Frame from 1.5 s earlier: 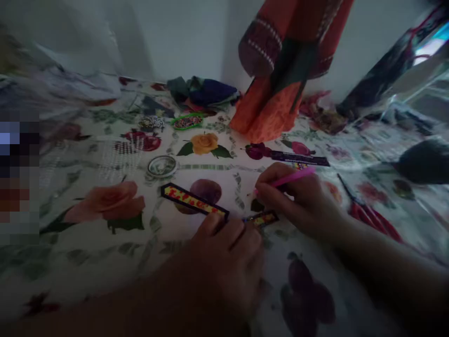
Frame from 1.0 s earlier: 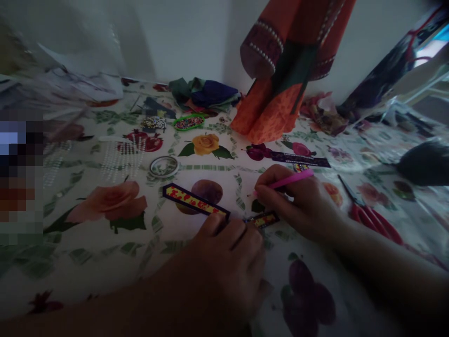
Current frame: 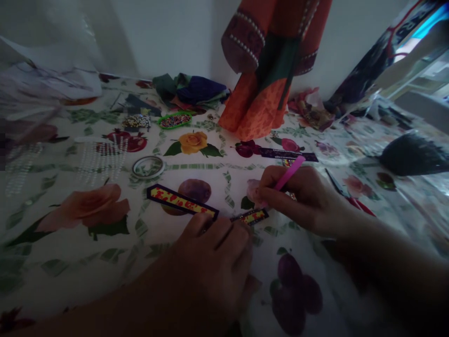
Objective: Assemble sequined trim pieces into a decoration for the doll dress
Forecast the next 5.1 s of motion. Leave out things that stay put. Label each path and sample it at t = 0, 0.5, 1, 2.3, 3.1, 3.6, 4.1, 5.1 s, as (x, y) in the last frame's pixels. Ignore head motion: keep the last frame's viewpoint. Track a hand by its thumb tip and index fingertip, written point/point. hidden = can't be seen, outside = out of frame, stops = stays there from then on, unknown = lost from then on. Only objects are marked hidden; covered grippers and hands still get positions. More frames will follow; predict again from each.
pink rhinestone picker pen: (286, 177) (281, 181) (292, 171) (265, 175) (267, 170) (267, 171) (275, 167) (282, 180)
left hand: (259, 265)/(250, 243) (258, 263)/(251, 241) (261, 264)/(253, 240) (261, 274)/(252, 243) (261, 275)/(252, 241) (260, 272)/(251, 243) (261, 273)/(253, 240) (259, 261)/(251, 240)
right hand: (260, 193)/(268, 205) (257, 195)/(263, 205) (262, 182)/(270, 198) (240, 183)/(240, 187) (242, 175)/(245, 182) (242, 178)/(244, 184) (248, 173)/(251, 182) (258, 193)/(268, 205)

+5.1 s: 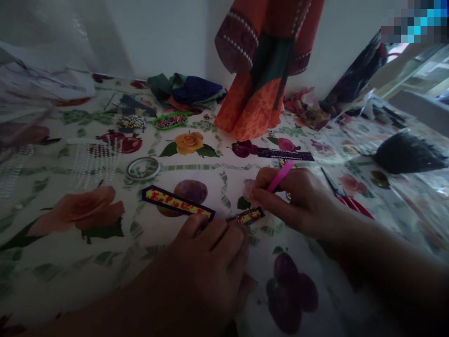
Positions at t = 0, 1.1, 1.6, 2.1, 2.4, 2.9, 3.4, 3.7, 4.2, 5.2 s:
pink rhinestone picker pen: (277, 180) (270, 170) (262, 172) (262, 173) (264, 171) (267, 175) (267, 173) (266, 170) (262, 169) (386, 153)
left hand: (255, 261)/(247, 240) (258, 267)/(247, 247) (258, 272)/(250, 240) (260, 272)/(251, 241) (260, 274)/(249, 241) (258, 274)/(249, 244) (259, 280)/(248, 244) (257, 281)/(249, 246) (261, 278)/(249, 242) (257, 273)/(250, 239)
right hand: (254, 193)/(264, 205) (242, 179)/(244, 183) (238, 181)/(236, 184) (238, 180)/(238, 184) (239, 177)/(240, 183) (239, 179)/(240, 185) (239, 178)/(242, 184) (238, 177)/(242, 184) (238, 176)/(239, 181) (324, 151)/(315, 150)

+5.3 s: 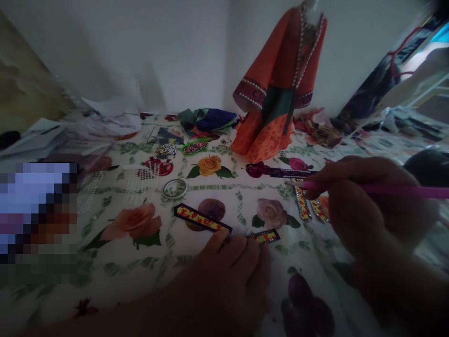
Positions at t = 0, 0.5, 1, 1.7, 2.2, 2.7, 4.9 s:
pink rhinestone picker pen: (379, 190) (386, 181) (342, 185) (340, 188) (343, 182) (333, 166) (296, 173)
pointed yellow-red trim strip with navy border: (202, 220) (203, 221) (200, 223) (187, 238) (167, 229) hidden (187, 238)
yellow-red trim strip edged with rhinestones: (262, 239) (258, 240) (255, 244) (255, 244) (255, 244) (255, 244) (267, 260)
left hand: (272, 289)/(270, 253) (277, 295)/(270, 264) (242, 263)/(228, 231) (230, 277)/(219, 250) (230, 249)/(215, 230) (245, 230)/(245, 210) (249, 278)/(251, 287)
right hand: (329, 181)/(319, 182) (325, 177)/(319, 176) (310, 185)/(305, 185) (304, 184)/(300, 188) (299, 182)/(295, 190) (306, 163)/(301, 174) (299, 163)/(296, 166)

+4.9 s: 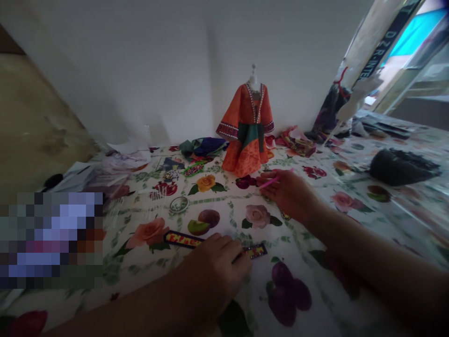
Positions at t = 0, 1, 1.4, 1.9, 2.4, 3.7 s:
pink rhinestone picker pen: (271, 182) (251, 180) (243, 179) (220, 196) (212, 192) (191, 175)
left hand: (239, 268)/(241, 274) (256, 281)/(255, 277) (260, 309)/(260, 306) (264, 334)/(269, 318) outside/(274, 324) (257, 320)/(271, 319)

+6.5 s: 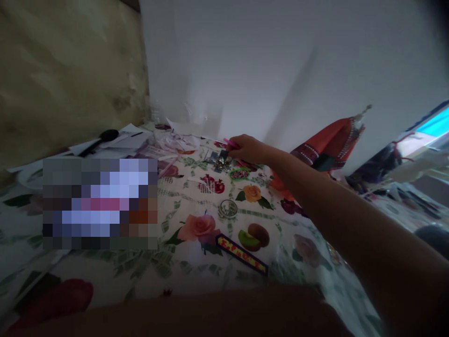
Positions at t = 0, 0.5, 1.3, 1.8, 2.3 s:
pink rhinestone picker pen: (232, 144) (282, 144) (365, 199) (296, 204) (305, 188)
small clear bag of rhinestones: (222, 161) (264, 161) (321, 219) (291, 198) (290, 200)
right hand: (231, 155)/(230, 156) (273, 156)/(279, 160) (331, 211)/(320, 208) (300, 205)/(292, 206) (309, 193)/(299, 178)

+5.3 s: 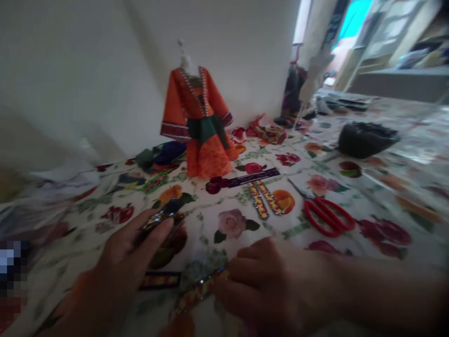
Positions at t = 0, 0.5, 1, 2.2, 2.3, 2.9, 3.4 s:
yellow-red trim strip edged with rhinestones: (202, 289) (206, 288) (205, 289) (205, 290) (204, 291) (201, 297) (200, 301)
small clear bag of rhinestones: hidden (170, 218) (178, 225) (170, 223) (167, 223) (179, 229) (185, 230)
right hand: (226, 314)/(229, 304) (225, 329)/(242, 329) (226, 327)/(238, 323) (229, 309)/(223, 300) (230, 307)/(219, 300) (238, 305)/(210, 301) (236, 295)/(213, 296)

